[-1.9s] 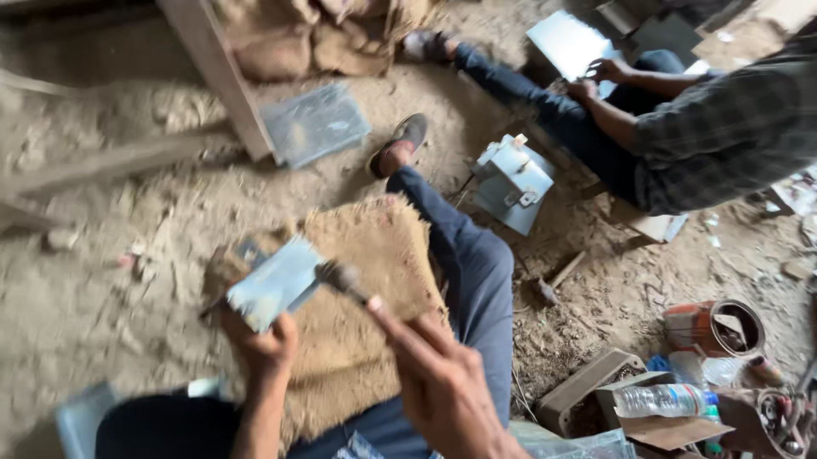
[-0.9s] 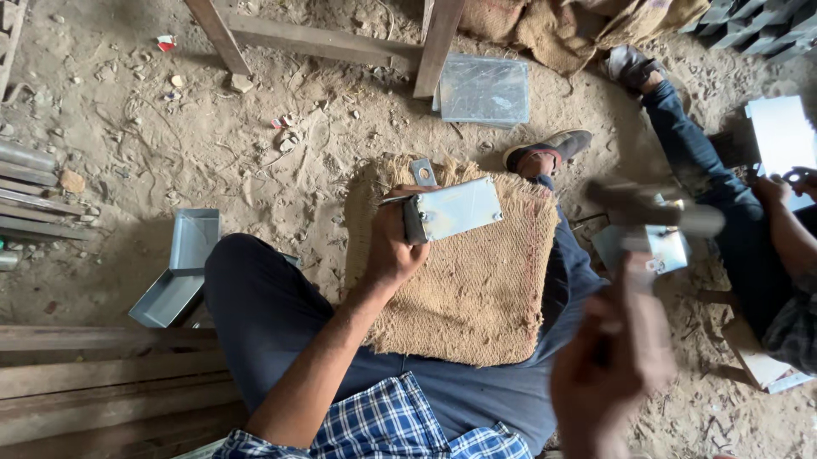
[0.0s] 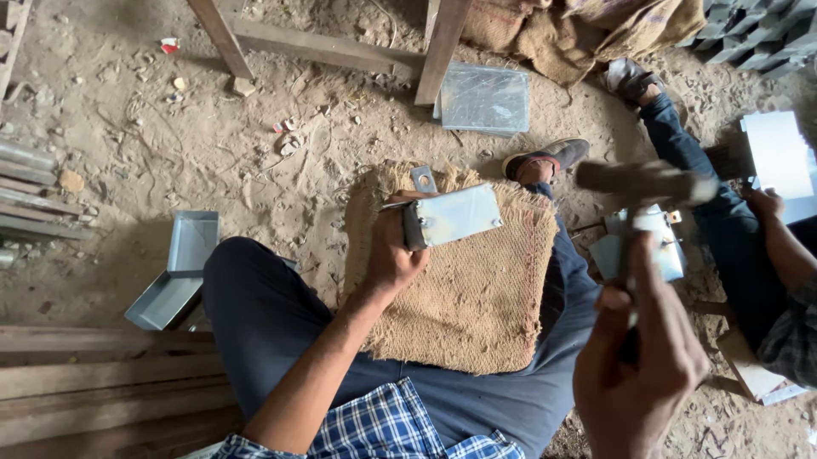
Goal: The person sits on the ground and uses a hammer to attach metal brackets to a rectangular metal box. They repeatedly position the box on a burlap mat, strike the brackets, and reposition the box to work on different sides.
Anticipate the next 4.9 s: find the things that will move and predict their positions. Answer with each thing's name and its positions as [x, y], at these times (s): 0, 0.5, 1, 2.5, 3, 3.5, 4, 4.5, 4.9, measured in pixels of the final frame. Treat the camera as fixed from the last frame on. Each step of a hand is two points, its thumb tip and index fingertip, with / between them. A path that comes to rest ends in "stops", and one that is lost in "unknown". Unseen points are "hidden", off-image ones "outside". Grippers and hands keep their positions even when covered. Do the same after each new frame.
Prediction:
rectangular metal box with brackets: [452, 217] [458, 217] [455, 217] [457, 211] [465, 202] [424, 226] stops
ball-peen hammer: [633, 255] [600, 223] [556, 249] [497, 290] [568, 335] [596, 295] [534, 296] [561, 311] [526, 299]
left hand: [426, 218]/[430, 208] [430, 220]/[432, 211] [426, 216]/[429, 209] [434, 218]/[429, 199] [442, 208]/[432, 183] [429, 216]/[456, 185] [434, 214]/[453, 184] [431, 216]/[450, 186] [425, 219]/[454, 186]
right hand: [609, 289]/[624, 245] [582, 257]/[598, 206] [554, 290]/[562, 243] [499, 328]/[502, 279] [556, 361]/[586, 327] [584, 330]/[610, 292] [522, 324]/[541, 288] [552, 339]/[570, 307] [524, 332]/[533, 281]

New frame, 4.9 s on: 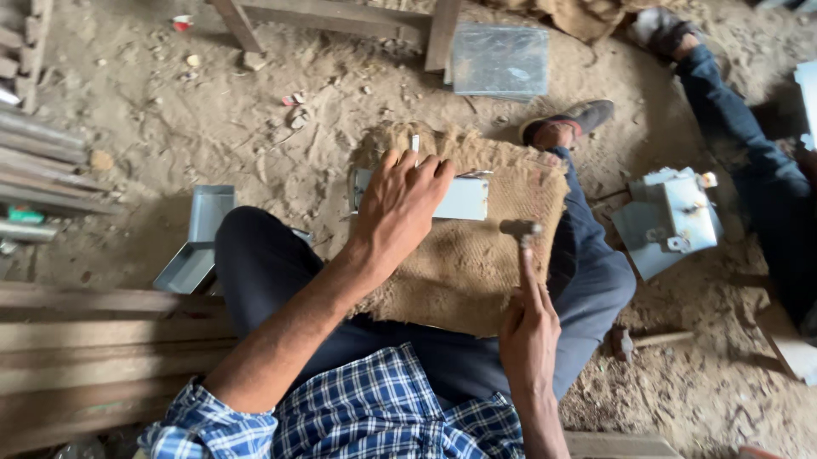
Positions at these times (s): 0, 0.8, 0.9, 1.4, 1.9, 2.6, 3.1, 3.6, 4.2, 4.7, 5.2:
rectangular metal box with brackets: [421, 195] [358, 191] [362, 194] [365, 192] [362, 193] [362, 197] [364, 194] stops
ball-peen hammer: [526, 265] [526, 255] [520, 256] [519, 233] [498, 241] [479, 212] [488, 224] [474, 235] [496, 250] [484, 229] [490, 242]
left hand: [420, 189]/[445, 152] [364, 183]/[362, 151] [370, 184]/[367, 160] [373, 179]/[367, 162] [368, 181]/[363, 157] [369, 179]/[365, 162] stops
right hand: [525, 299]/[532, 246] [522, 291]/[533, 252] [514, 292]/[525, 253] [518, 268]/[516, 240] [503, 268]/[502, 229] [486, 242]/[483, 199] [493, 250]/[494, 207] [484, 260]/[477, 219] [503, 278]/[502, 238] [493, 256]/[489, 216] [496, 269]/[496, 226]

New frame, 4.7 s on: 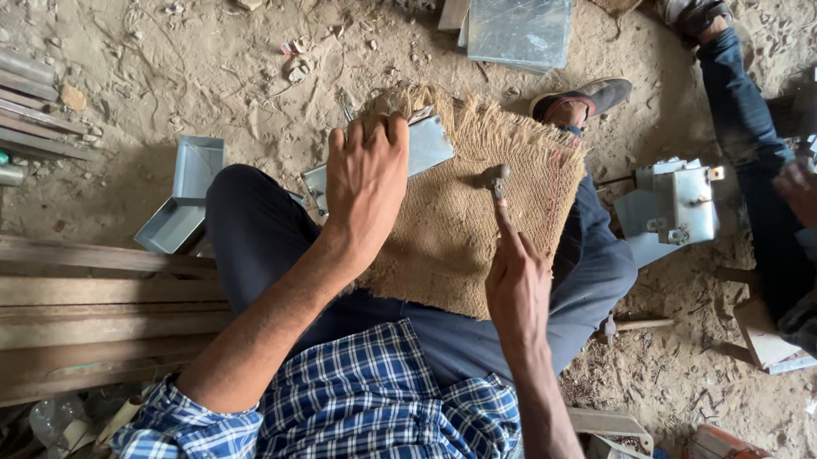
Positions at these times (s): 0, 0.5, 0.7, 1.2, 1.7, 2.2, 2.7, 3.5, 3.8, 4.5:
rectangular metal box with brackets: [380, 161] [384, 157] [383, 159] [395, 148] [429, 111] [386, 122] [435, 200] [421, 224] stops
ball-peen hammer: [503, 212] [509, 227] [523, 230] [528, 241] [523, 247] [526, 248] [528, 248] [527, 243] [525, 223] [464, 184]
left hand: [388, 143]/[386, 126] [390, 141]/[386, 121] [394, 137]/[389, 119] [392, 142]/[374, 106] [414, 95]/[401, 65] [371, 109]/[387, 109] [445, 217]/[438, 202] [387, 245]/[428, 256] [401, 237]/[400, 210] [418, 233]/[414, 222]
right hand: [509, 241]/[510, 199] [512, 254]/[518, 210] [517, 260]/[533, 221] [513, 266]/[531, 232] [511, 268]/[529, 236] [515, 266]/[532, 233] [528, 260]/[533, 233] [522, 265]/[535, 228] [524, 259]/[533, 220] [484, 214]/[473, 179]

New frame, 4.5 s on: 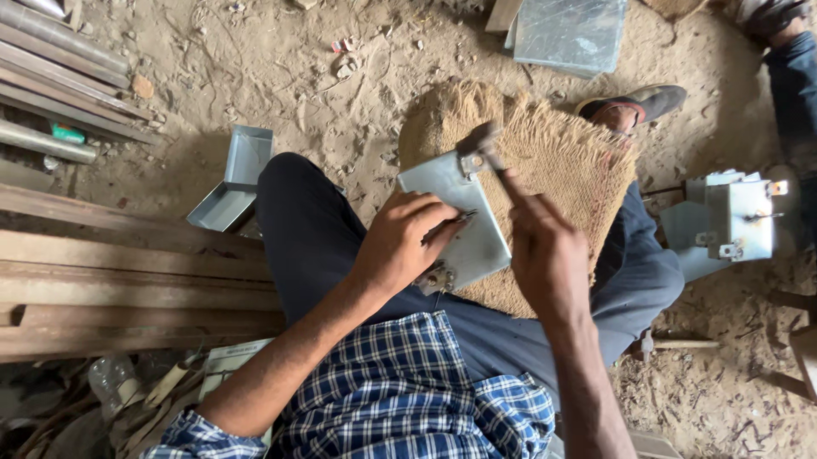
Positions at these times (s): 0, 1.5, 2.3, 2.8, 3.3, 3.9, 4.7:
rectangular metal box with brackets: [454, 221] [460, 150] [459, 144] [492, 124] [500, 145] [503, 159] [514, 164]
ball-peen hammer: [507, 181] [579, 244] [563, 246] [567, 260] [559, 260] [600, 220] [589, 237]
left hand: [457, 226]/[453, 215] [483, 149]/[458, 147] [476, 148]/[459, 141] [460, 88]/[456, 100] [474, 115]/[467, 116] [483, 123]/[465, 128] [486, 130]/[464, 137]
right hand: [525, 212]/[517, 176] [566, 274]/[589, 244] [547, 281]/[572, 248] [551, 296]/[578, 263] [557, 294]/[577, 258] [614, 267]/[624, 226] [583, 290]/[601, 251]

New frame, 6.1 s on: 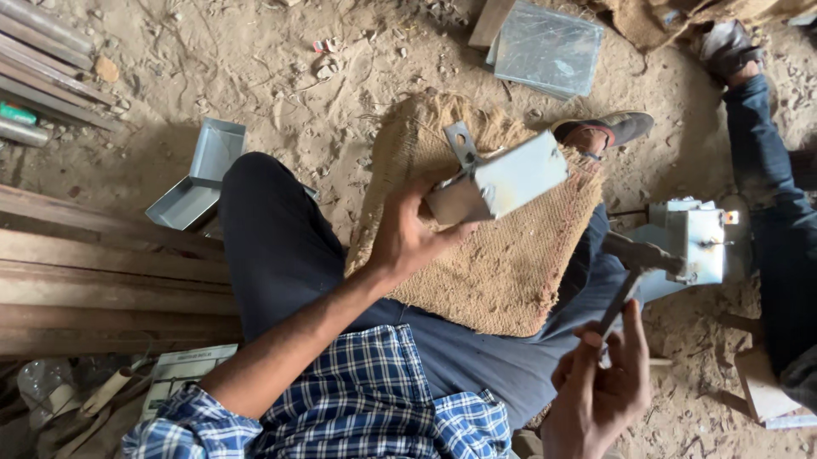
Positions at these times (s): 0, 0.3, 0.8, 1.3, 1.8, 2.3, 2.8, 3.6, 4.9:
rectangular metal box with brackets: [498, 180] [499, 152] [495, 200] [489, 194] [493, 185] [428, 175] [428, 178] [431, 171] [441, 169]
ball-peen hammer: [620, 297] [617, 301] [588, 286] [714, 301] [575, 275] [550, 265] [604, 254] [538, 239] [691, 269]
left hand: [474, 225]/[456, 172] [484, 177]/[462, 133] [494, 223]/[499, 177] [485, 225]/[486, 172] [490, 213]/[489, 155] [436, 211]/[431, 147] [446, 209]/[432, 153] [451, 196]/[430, 145] [414, 178]/[444, 131]
right hand: [594, 337]/[633, 304] [590, 334]/[631, 305] [575, 324]/[604, 291] [644, 320]/[683, 298] [565, 310]/[584, 277] [548, 304]/[561, 267] [564, 282]/[598, 250] [540, 285]/[549, 257] [640, 307]/[687, 282]

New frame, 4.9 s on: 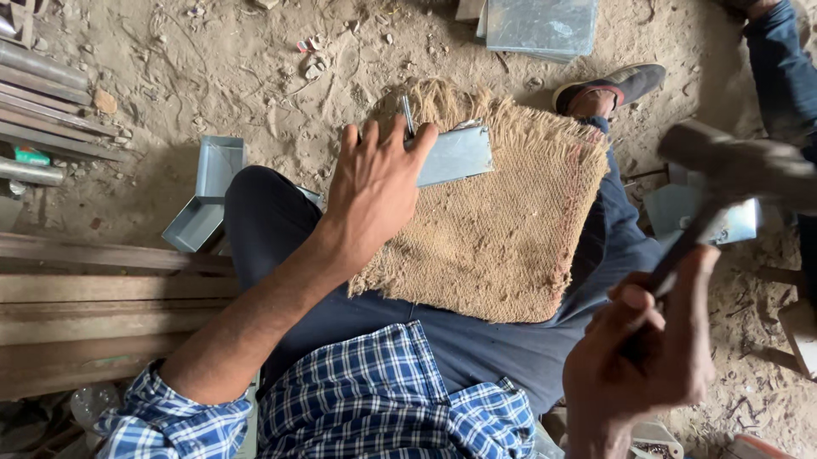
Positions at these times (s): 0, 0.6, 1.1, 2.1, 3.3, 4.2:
rectangular metal box with brackets: [424, 161] [424, 163] [418, 164] [389, 124] [476, 159] [475, 162]
ball-peen hammer: [687, 242] [611, 210] [517, 218] [516, 227] [530, 227] [584, 212]
left hand: [397, 174]/[422, 121] [395, 168]/[424, 121] [398, 160]/[426, 119] [340, 134]/[351, 92] [430, 172]/[431, 145] [429, 169]/[426, 142]
right hand: [636, 287]/[683, 256] [594, 259]/[614, 217] [517, 258]/[524, 217] [510, 266]/[524, 222] [518, 267]/[541, 230] [568, 266]/[594, 214]

